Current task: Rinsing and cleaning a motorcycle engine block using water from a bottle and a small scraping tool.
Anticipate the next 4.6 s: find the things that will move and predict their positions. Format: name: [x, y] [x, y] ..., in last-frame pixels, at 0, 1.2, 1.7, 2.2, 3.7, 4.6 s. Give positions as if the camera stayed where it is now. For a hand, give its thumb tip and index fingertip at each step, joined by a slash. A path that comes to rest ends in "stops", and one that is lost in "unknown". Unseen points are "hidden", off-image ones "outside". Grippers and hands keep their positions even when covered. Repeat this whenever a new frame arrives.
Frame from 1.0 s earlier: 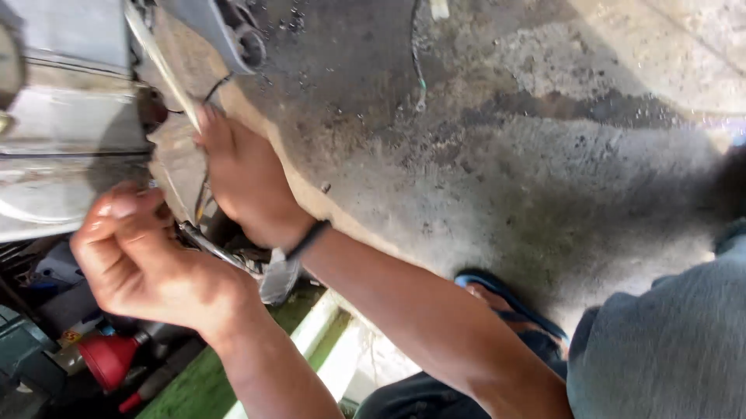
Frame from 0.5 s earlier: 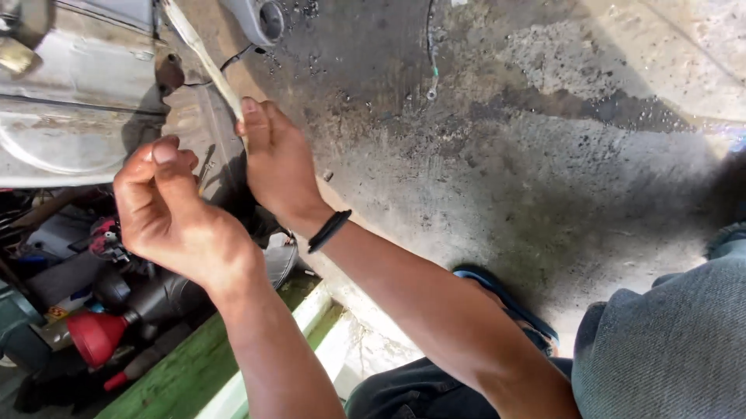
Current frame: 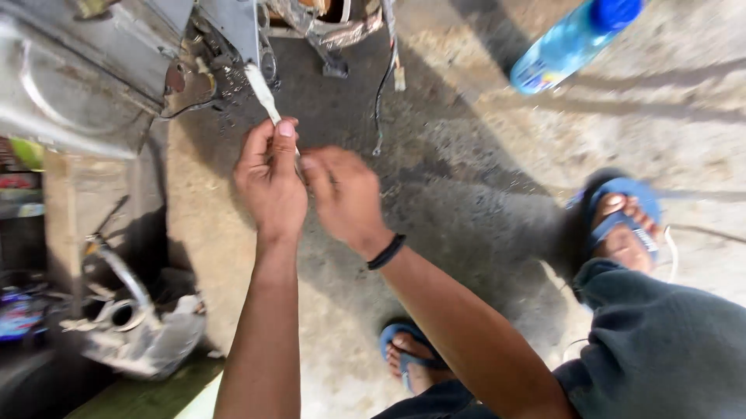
white toothbrush-like scraping tool: [275, 119] [289, 181] [275, 193] [275, 183] [371, 205] [312, 252]
blue Mizone water bottle: [569, 47] [381, 168] [376, 166] [370, 164] [513, 120] [372, 218]
left hand: [284, 126]/[291, 119] [302, 182]/[301, 187] [297, 182]/[294, 191] [298, 168]/[295, 164] [381, 194]/[374, 189] [223, 185]/[199, 174]
right hand: [316, 156]/[311, 154] [320, 168]/[409, 147] unknown

